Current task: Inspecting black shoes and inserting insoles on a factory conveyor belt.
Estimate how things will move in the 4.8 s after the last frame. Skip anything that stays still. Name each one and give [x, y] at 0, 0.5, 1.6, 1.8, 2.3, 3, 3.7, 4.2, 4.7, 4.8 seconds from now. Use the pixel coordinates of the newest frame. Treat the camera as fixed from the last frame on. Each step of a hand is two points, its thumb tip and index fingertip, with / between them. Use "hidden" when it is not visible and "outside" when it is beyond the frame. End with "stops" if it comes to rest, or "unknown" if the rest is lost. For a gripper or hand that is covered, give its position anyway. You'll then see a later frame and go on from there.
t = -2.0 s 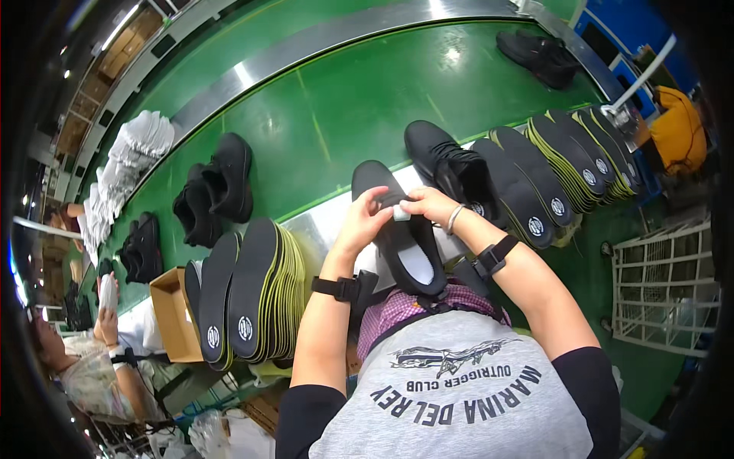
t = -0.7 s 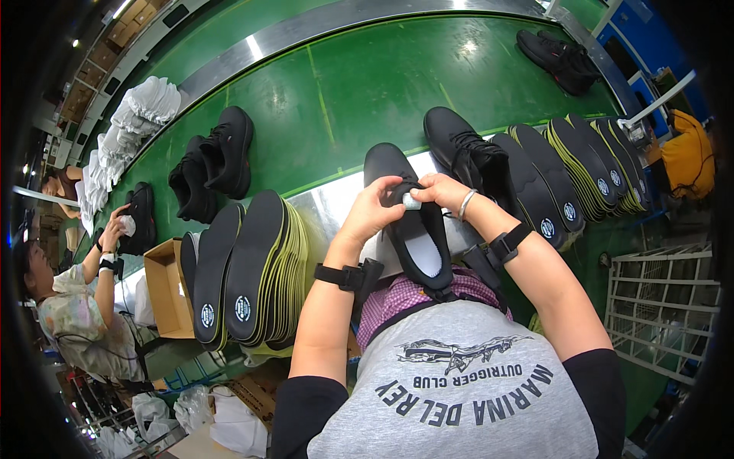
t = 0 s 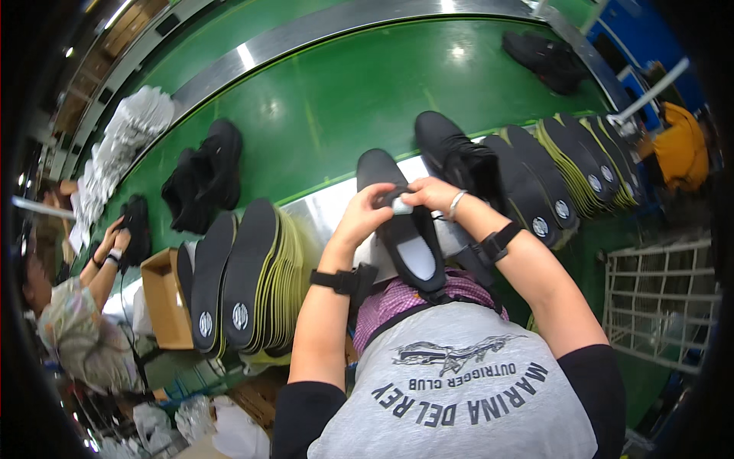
black shoe: [398, 218] [399, 217] [397, 207] [392, 201] stops
black insole with yellow-green underside: [518, 188] [517, 186] [478, 245] [458, 236] [452, 231] [445, 224] hidden hidden hidden hidden
left hand: [390, 211]/[392, 188] [399, 214]/[391, 204] [409, 189]/[400, 185] [418, 187]/[409, 182] stops
right hand: [400, 201]/[404, 202] [515, 197]/[526, 179] [470, 245]/[478, 241] [436, 224]/[444, 221] [427, 222]/[436, 215] [447, 228]/[453, 222] [443, 224]/[441, 219] [446, 225]/[440, 214] [456, 252]/[460, 233] [457, 258]/[462, 235]

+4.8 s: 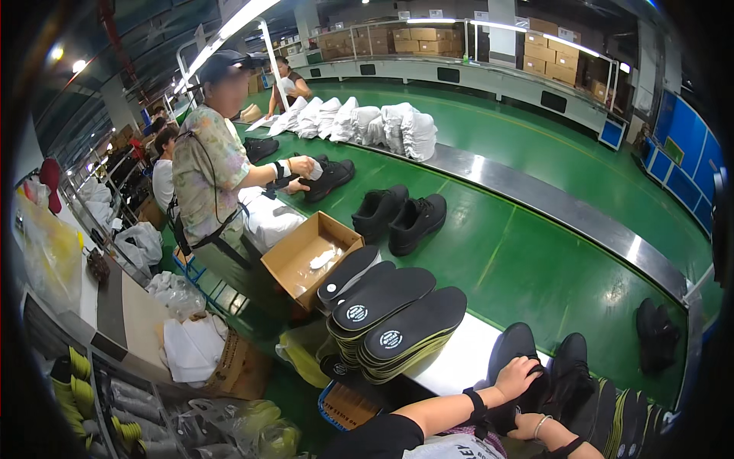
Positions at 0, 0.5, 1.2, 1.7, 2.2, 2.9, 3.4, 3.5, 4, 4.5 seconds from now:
black shoe: [515, 365] [516, 367] [517, 369] [518, 377] [514, 377] [510, 380] [513, 377] [514, 378] [512, 273] [512, 273]
black shoe: [569, 374] [569, 374] [569, 374] [569, 374] [569, 374] [545, 383] [550, 378] [553, 374] [540, 288] [540, 288]
left hand: [538, 371]/[537, 362] [538, 374]/[535, 365] [538, 379]/[536, 369] [532, 369]/[529, 365] [530, 365]/[527, 363] [527, 363]/[528, 358] [510, 374]/[514, 358] [496, 370]/[495, 357] [455, 390]/[454, 368] [455, 386]/[454, 366]
right hand: [506, 435]/[519, 425] [495, 416]/[515, 395] [515, 405]/[516, 395] [509, 433]/[510, 411] [515, 425]/[518, 410] [513, 435]/[523, 431] [519, 412]/[530, 417] [530, 409]/[540, 412] [546, 336]/[552, 325] [520, 426]/[535, 412]

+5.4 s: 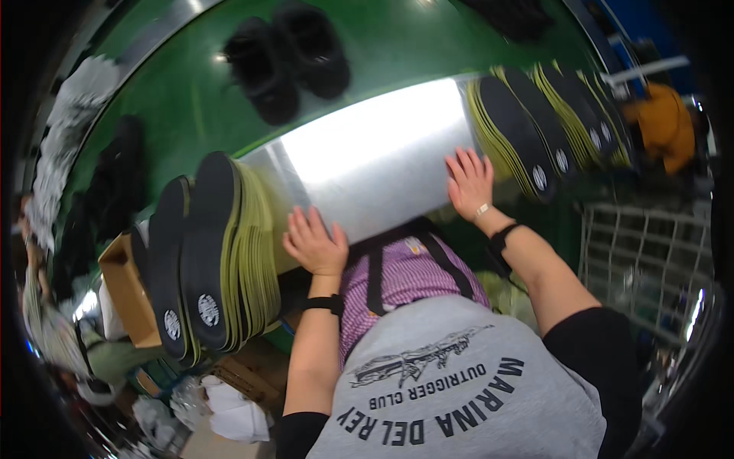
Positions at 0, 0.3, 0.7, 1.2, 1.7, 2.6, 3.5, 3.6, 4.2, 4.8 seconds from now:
black shoe with red tongue mark: [505, 17] [505, 17] [505, 17] [505, 17] [474, 2] [385, 172] [326, 172] stops
black shoe with red tongue mark: outside outside outside outside outside [442, 134] [428, 154] [430, 154] [439, 164] [440, 163]
left hand: [336, 226]/[313, 208] [329, 228]/[307, 211] [345, 214]/[316, 190] [382, 193]/[329, 157] [394, 194]/[346, 161] [411, 199]/[336, 170] [445, 170]/[444, 138] [434, 157]/[431, 135] [434, 130]/[428, 125] [440, 155]/[433, 130]
right hand: [451, 182]/[450, 159] [445, 186]/[445, 162] [462, 182]/[448, 165] [523, 45]/[523, 27] [513, 40]/[517, 33] [459, 242]/[472, 215] [446, 169]/[437, 133] [442, 163]/[434, 133] [443, 136]/[434, 139] [442, 138]/[435, 144]

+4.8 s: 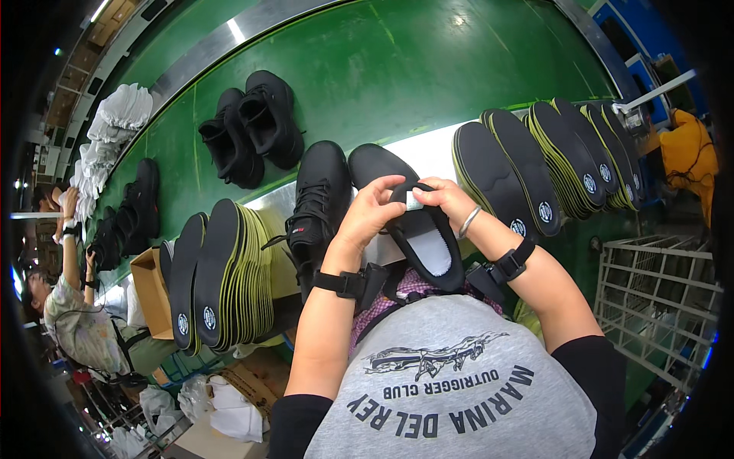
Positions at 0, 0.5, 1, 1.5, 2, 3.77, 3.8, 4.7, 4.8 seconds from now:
black shoe with red tongue mark: [317, 212] [317, 212] [317, 212] [317, 212] [334, 218] [387, 241] stops
black shoe with red tongue mark: [407, 215] [408, 214] [409, 214] [410, 203] [410, 161] stops
left hand: [406, 208]/[405, 182] [406, 206]/[405, 180] [405, 205]/[402, 178] [397, 212]/[387, 177] [325, 248]/[301, 216] [342, 211]/[329, 183] [341, 210]/[331, 183] [343, 210]/[337, 180] [343, 210]/[336, 180]
right hand: [414, 190]/[411, 194] [414, 188]/[409, 191] [412, 187]/[407, 189] [424, 179]/[421, 173] [374, 242]/[344, 202] [350, 191]/[348, 194] [350, 191]/[349, 194] [352, 191]/[354, 195] [349, 199]/[352, 195]

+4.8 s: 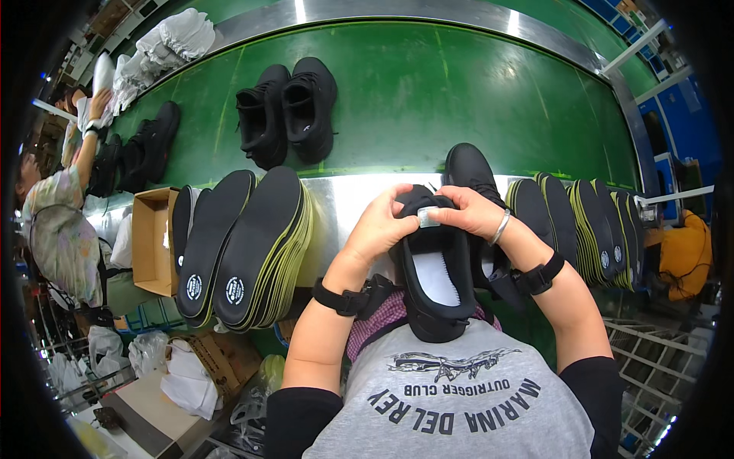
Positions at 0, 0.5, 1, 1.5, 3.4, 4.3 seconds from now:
black shoe with red tongue mark: [434, 262] [433, 261] [434, 262] [432, 262] [400, 218] [395, 215]
black insole with yellow-green underside: [531, 218] [531, 218] [531, 218] [531, 218] [448, 234] [429, 238]
left hand: [417, 221]/[413, 190] [416, 222]/[413, 190] [416, 220]/[413, 189] [412, 216]/[408, 188] [422, 203]/[408, 195] [419, 209]/[407, 200]
right hand: [429, 214]/[427, 210] [427, 222]/[424, 211] [428, 221]/[422, 209] [427, 215]/[423, 196] [452, 253]/[456, 250] [438, 249]/[439, 243]

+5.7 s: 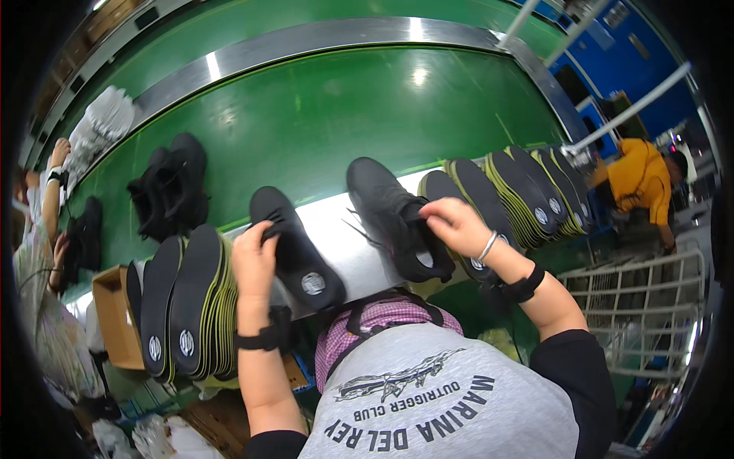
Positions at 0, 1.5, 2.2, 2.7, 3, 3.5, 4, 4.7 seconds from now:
black shoe with red tongue mark: [398, 218] [402, 224] [392, 215] [389, 208] [387, 219] [373, 219] stops
black insole with yellow-green underside: [306, 272] hidden [296, 284] stops
black insole with yellow-green underside: [453, 218] [435, 206] [484, 208] [464, 278] [454, 264] [431, 260] [416, 247] hidden
left hand: [277, 239]/[272, 227] [410, 175]/[393, 149] [412, 238]/[410, 216] [406, 214]/[398, 205] [398, 197]/[392, 192] [400, 208]/[396, 202] [398, 207]/[392, 201] [396, 208]/[390, 202]
right hand: [433, 226]/[427, 212] [457, 246]/[457, 242] [481, 223]/[478, 215] [462, 282]/[463, 293] [443, 265]/[453, 272] [410, 259]/[414, 244] [429, 263]/[432, 258] [410, 259]/[406, 253]

